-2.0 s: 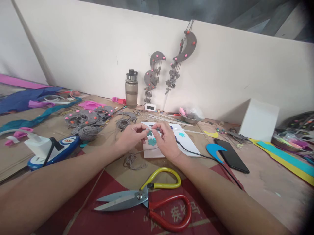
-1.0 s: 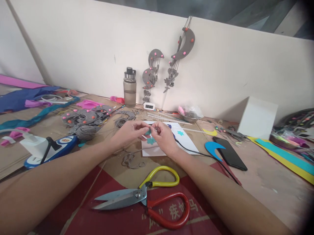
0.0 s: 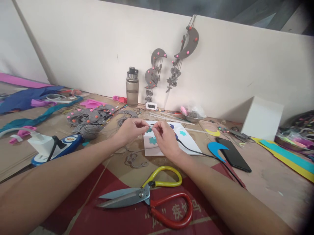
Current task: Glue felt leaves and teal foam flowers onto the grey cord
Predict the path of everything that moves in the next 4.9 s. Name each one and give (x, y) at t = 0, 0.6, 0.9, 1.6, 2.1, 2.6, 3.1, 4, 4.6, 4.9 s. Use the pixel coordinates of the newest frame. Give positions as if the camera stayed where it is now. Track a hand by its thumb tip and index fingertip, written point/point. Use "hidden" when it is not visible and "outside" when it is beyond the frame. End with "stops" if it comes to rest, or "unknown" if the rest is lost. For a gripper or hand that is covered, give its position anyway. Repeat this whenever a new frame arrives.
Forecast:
teal foam flower: (149, 129) (145, 120) (135, 109) (122, 99) (118, 99) (130, 102) (133, 103) (134, 105) stops
grey cord: (133, 157) (134, 158) (130, 153) (117, 135) (112, 136) (121, 152) stops
blue hot glue gun: (172, 129) (172, 129) (172, 129) (172, 129) (172, 129) (165, 127) (169, 122) (164, 110) (160, 112) (160, 113)
left hand: (150, 129)/(150, 130) (145, 119)/(145, 120) (135, 107)/(134, 109) (121, 96)/(120, 99) (117, 97)/(116, 99) (128, 100)/(128, 102) (132, 101)/(133, 104) (133, 103)/(133, 107) stops
right hand: (155, 129)/(154, 130) (153, 127)/(151, 128) (146, 129)/(144, 130) (118, 138)/(111, 137) (109, 144)/(103, 144) (170, 127)/(173, 128) (170, 128)/(172, 127) (158, 118)/(160, 111) (156, 120)/(156, 114) (155, 120)/(156, 115)

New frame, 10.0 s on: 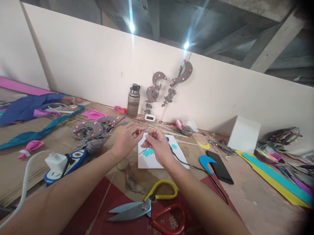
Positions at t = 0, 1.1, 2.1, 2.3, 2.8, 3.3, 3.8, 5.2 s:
teal foam flower: (145, 131) (148, 133) (148, 134) (147, 134) (147, 135) (147, 136) (146, 137) (129, 126)
grey cord: (130, 175) (131, 176) (131, 177) (131, 177) (131, 177) (130, 177) (130, 176) (128, 164)
left hand: (142, 132)/(145, 131) (148, 133)/(147, 133) (147, 133)/(146, 134) (146, 133)/(146, 134) (146, 133)/(145, 135) (148, 134)/(148, 135) (147, 134)/(146, 137) (130, 123)/(128, 126)
right hand: (146, 135)/(150, 133) (151, 133)/(150, 136) (150, 135)/(150, 138) (150, 135)/(150, 138) (149, 135)/(151, 137) (151, 135)/(151, 137) (148, 136)/(149, 139) (147, 142)/(141, 143)

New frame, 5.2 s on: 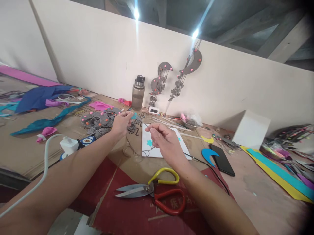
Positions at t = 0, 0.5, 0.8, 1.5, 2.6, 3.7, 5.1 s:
teal foam flower: (134, 116) (133, 118) (130, 117) (139, 123) (144, 125) (150, 124) (149, 121)
grey cord: (133, 150) (135, 153) (133, 147) (130, 145) (132, 157) (135, 166) (134, 161)
blue hot glue gun: (174, 137) (174, 137) (174, 137) (174, 137) (174, 137) (174, 137) (166, 133)
left hand: (135, 113)/(133, 116) (133, 116)/(131, 118) (131, 115)/(128, 118) (140, 121)/(137, 123) (145, 122)/(142, 125) (150, 123)/(148, 124) (149, 121)/(146, 121)
right hand: (152, 129)/(146, 131) (174, 133)/(166, 134) (142, 165)/(135, 171) (122, 167)/(124, 162) (136, 155)/(135, 143) (147, 138)/(145, 142) (168, 137)/(170, 137)

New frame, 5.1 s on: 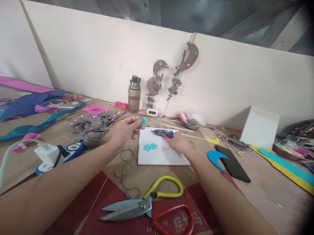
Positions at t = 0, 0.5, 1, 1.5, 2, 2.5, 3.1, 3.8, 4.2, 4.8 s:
teal foam flower: (144, 121) (140, 116) (138, 115) (139, 116) (139, 116) (139, 117) (139, 118) (139, 117) (137, 116) (148, 124)
blue hot glue gun: (165, 134) (167, 111) (161, 115) (159, 117) (158, 118) (158, 118) (157, 119) (158, 119) (165, 120) (153, 132)
left hand: (143, 121)/(141, 121) (139, 118)/(138, 118) (138, 116)/(137, 117) (139, 117)/(137, 118) (139, 117)/(136, 118) (139, 117)/(136, 118) (140, 118)/(137, 119) (139, 117)/(136, 118) (137, 117)/(135, 118) (148, 127)/(148, 126)
right hand: (168, 139)/(170, 140) (166, 123)/(168, 118) (161, 127)/(161, 115) (160, 128)/(159, 117) (159, 129)/(159, 118) (158, 129)/(158, 120) (158, 129)/(158, 120) (158, 129)/(159, 120) (164, 129)/(164, 126) (157, 131)/(160, 127)

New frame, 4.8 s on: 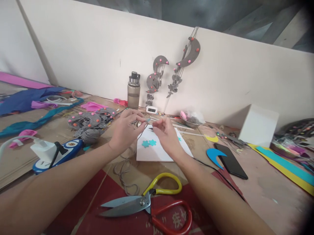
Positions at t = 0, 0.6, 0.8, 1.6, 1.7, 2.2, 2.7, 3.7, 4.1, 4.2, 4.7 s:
teal foam flower: (148, 121) (150, 122) (150, 122) (153, 125) (152, 125) (151, 126) (151, 127) (128, 114) (130, 114) (131, 114) (121, 94)
grey cord: (125, 172) (128, 171) (128, 171) (130, 170) (129, 170) (129, 172) (130, 173) (140, 146) (145, 159) (144, 157) (145, 156)
left hand: (147, 125)/(147, 123) (149, 124)/(146, 123) (149, 124)/(146, 125) (151, 125)/(152, 126) (151, 125)/(152, 126) (149, 126)/(149, 127) (152, 126)/(150, 129) (128, 114)/(125, 115) (131, 115)/(127, 116) (132, 114)/(128, 115) (121, 95)/(116, 97)
right hand: (156, 128)/(159, 124) (152, 127)/(153, 128) (153, 127)/(153, 129) (155, 126)/(156, 131) (155, 126)/(156, 132) (154, 127)/(156, 128) (154, 127)/(154, 128) (148, 131)/(142, 138) (167, 128)/(169, 136) (168, 131)/(172, 136) (154, 133)/(154, 121)

